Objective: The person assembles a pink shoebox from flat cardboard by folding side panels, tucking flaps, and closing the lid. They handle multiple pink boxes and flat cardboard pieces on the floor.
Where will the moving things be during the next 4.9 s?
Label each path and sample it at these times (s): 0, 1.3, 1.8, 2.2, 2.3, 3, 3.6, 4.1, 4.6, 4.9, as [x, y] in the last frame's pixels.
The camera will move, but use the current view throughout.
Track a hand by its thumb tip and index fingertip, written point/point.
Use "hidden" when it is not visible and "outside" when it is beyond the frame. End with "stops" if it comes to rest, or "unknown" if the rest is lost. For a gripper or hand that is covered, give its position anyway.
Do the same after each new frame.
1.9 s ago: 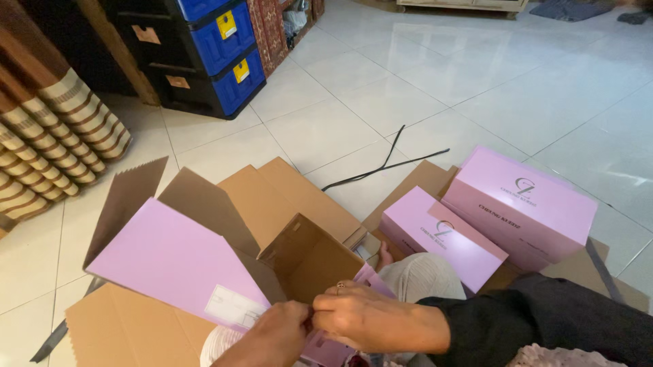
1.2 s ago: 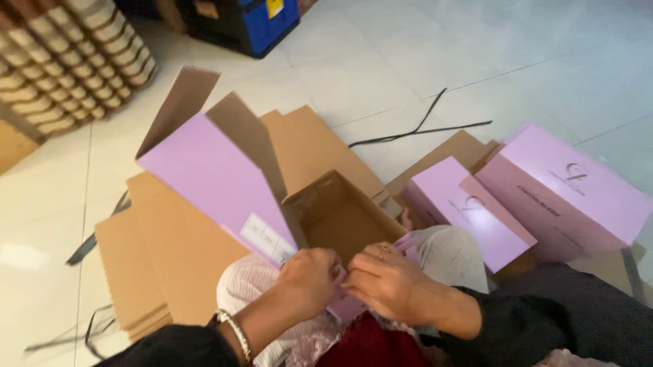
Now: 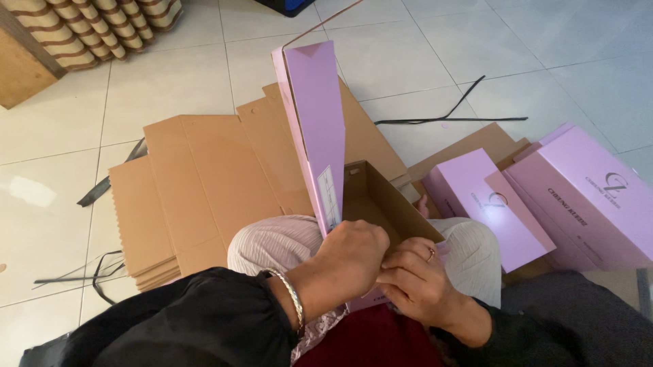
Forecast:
pink shoebox with scalloped lid: [337, 189] [311, 198] [314, 204] [307, 206] [308, 204] [318, 198] [315, 173] [315, 166] [310, 167] [307, 170]
left hand: [373, 271]/[371, 259] [364, 197]/[370, 191] [369, 209]/[368, 193] [370, 218]/[366, 206] [373, 217]/[367, 207] [384, 192]/[380, 185] [381, 167]/[380, 162] [380, 151]/[375, 142] [379, 141]/[363, 126] [376, 146]/[361, 124]
right hand: [380, 280]/[380, 274] [385, 226]/[384, 190] [385, 228]/[385, 182] [383, 228]/[376, 188] [385, 224]/[378, 185] [397, 200]/[386, 171] [394, 177]/[383, 148] [391, 168]/[379, 136] [380, 157]/[376, 126] [376, 160]/[373, 126]

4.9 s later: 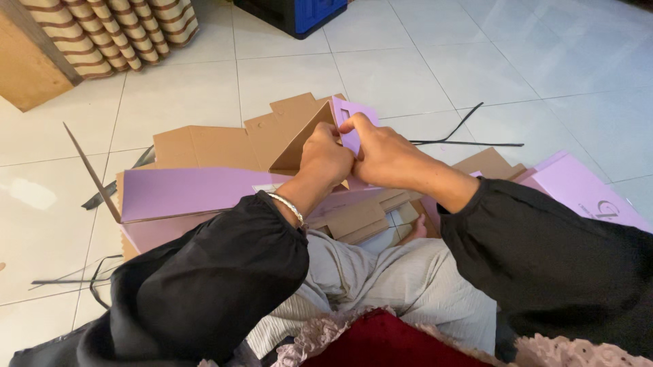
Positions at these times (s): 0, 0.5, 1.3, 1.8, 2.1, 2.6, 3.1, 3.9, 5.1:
pink shoebox with scalloped lid: [273, 177] [288, 173] [302, 190] [308, 188] [311, 188] [313, 189] [316, 191] [320, 194] [325, 189]
left hand: [351, 154]/[337, 131] [366, 178]/[343, 143] [359, 198]/[353, 165] [367, 184]/[362, 169] [370, 176]/[365, 170] [372, 181]/[365, 175] [379, 195]/[371, 171] [381, 194]/[377, 171] [395, 195]/[392, 169]
right hand: [348, 168]/[346, 131] [363, 184]/[352, 143] [370, 184]/[366, 157] [372, 188]/[368, 154] [370, 187]/[369, 153] [373, 191]/[374, 158] [372, 197]/[373, 164] [386, 200]/[384, 170] [391, 199]/[384, 169]

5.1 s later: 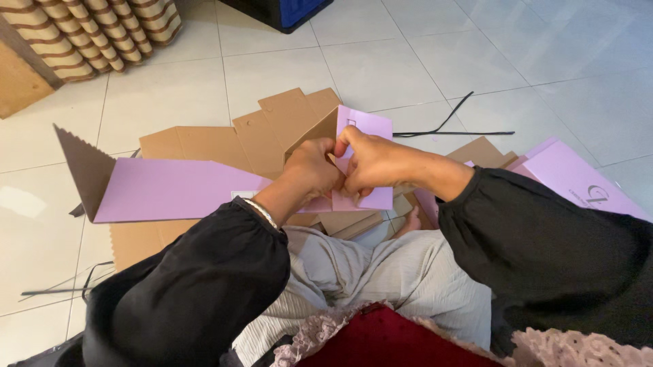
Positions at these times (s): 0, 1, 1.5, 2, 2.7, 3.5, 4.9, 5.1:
pink shoebox with scalloped lid: [273, 181] [283, 179] [293, 182] [328, 184] [347, 177] [333, 174] [342, 129] [343, 129]
left hand: [352, 186]/[349, 157] [361, 182]/[354, 161] [364, 201]/[358, 180] [382, 238]/[390, 221] [383, 255]/[375, 240] [368, 236]/[365, 230] [350, 181]/[353, 170] [345, 173]/[347, 162]
right hand: [349, 191]/[342, 157] [354, 194]/[351, 163] [372, 215]/[367, 207] [395, 250]/[391, 247] [395, 257]/[400, 254] [391, 245]/[382, 239] [345, 189]/[346, 184] [343, 185]/[343, 181]

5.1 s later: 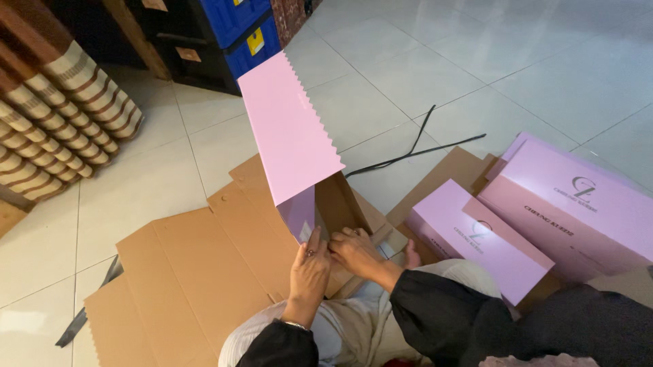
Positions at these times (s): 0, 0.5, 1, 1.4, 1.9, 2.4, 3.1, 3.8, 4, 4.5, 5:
pink shoebox with scalloped lid: [311, 194] [314, 202] [300, 183] [293, 169] [285, 184] [319, 206] [320, 210] [346, 225] [354, 243] [363, 259] [360, 254]
left hand: [324, 246]/[324, 232] [328, 273]/[326, 259] [311, 261]/[315, 254] [274, 242]/[273, 227] [242, 234]/[236, 233] [259, 229]/[253, 225] [254, 233]/[254, 233] [258, 278]/[255, 249] [260, 303]/[248, 274] [268, 276]/[244, 261] [272, 239]/[242, 227]
right hand: [328, 255]/[327, 250] [339, 275]/[341, 271] [333, 269]/[326, 251] [327, 275]/[327, 240] [365, 200]/[371, 180] [380, 198]/[381, 189] [376, 201]/[378, 192] [427, 183]/[419, 176] [434, 206]/[430, 199] [442, 252]/[442, 242] [425, 230]/[430, 218]

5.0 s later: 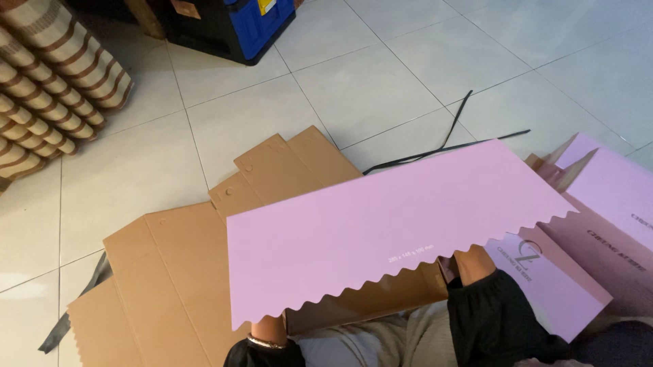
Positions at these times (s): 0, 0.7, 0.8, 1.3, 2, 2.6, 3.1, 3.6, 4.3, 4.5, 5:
pink shoebox with scalloped lid: [372, 255] [359, 227] [358, 226] [365, 240] [363, 239] [336, 195] [340, 200] [343, 189] [351, 178] [367, 185] [362, 221]
left hand: [294, 240]/[264, 224] [272, 261]/[276, 253] [260, 258]/[266, 249] [272, 252]/[274, 243] [282, 249]/[275, 232] [270, 243]/[276, 236] [270, 246]/[273, 225] [265, 257]/[261, 213] [285, 278]/[281, 233] [304, 297]/[262, 207] [315, 297]/[273, 222]
right hand: [435, 234]/[441, 221] [436, 205]/[433, 200] [439, 201]/[437, 195] [451, 246]/[452, 244] [436, 253]/[443, 247] [437, 175]/[412, 180] [445, 176]/[410, 182] [443, 173]/[419, 175] [443, 172]/[432, 159] [437, 184]/[425, 172] [435, 195]/[439, 165]

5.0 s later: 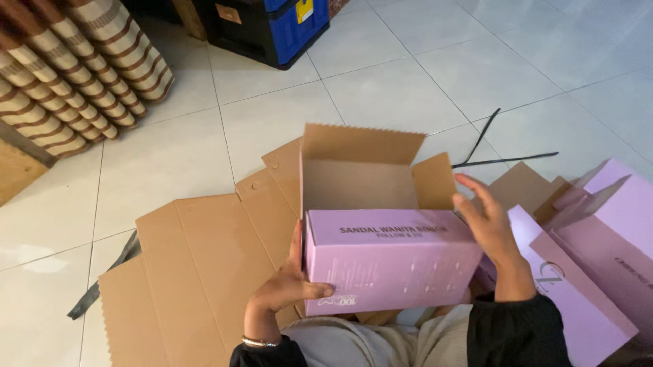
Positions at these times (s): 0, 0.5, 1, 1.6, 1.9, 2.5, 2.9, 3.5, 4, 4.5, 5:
pink shoebox with scalloped lid: [380, 224] [406, 241] [415, 251] [361, 221] [355, 224] [355, 229] [382, 246] [381, 248] [392, 245] [413, 257] [453, 279]
left hand: [330, 291]/[296, 217] [344, 306]/[329, 214] [338, 295]/[305, 218] [304, 238]/[297, 225] [293, 223]/[283, 216] [273, 217]/[266, 212] [305, 219]/[298, 211] [319, 222]/[290, 200] [343, 257]/[276, 192] [496, 284]/[493, 249] [486, 261]/[492, 229]
right hand: [453, 207]/[458, 178] [399, 269]/[399, 222] [390, 290]/[385, 251] [370, 300]/[360, 273] [370, 301]/[362, 278] [498, 183]/[487, 172] [451, 209]/[448, 194] [446, 205]/[450, 188] [483, 215]/[493, 173] [478, 245]/[493, 198] [546, 239]/[534, 195]

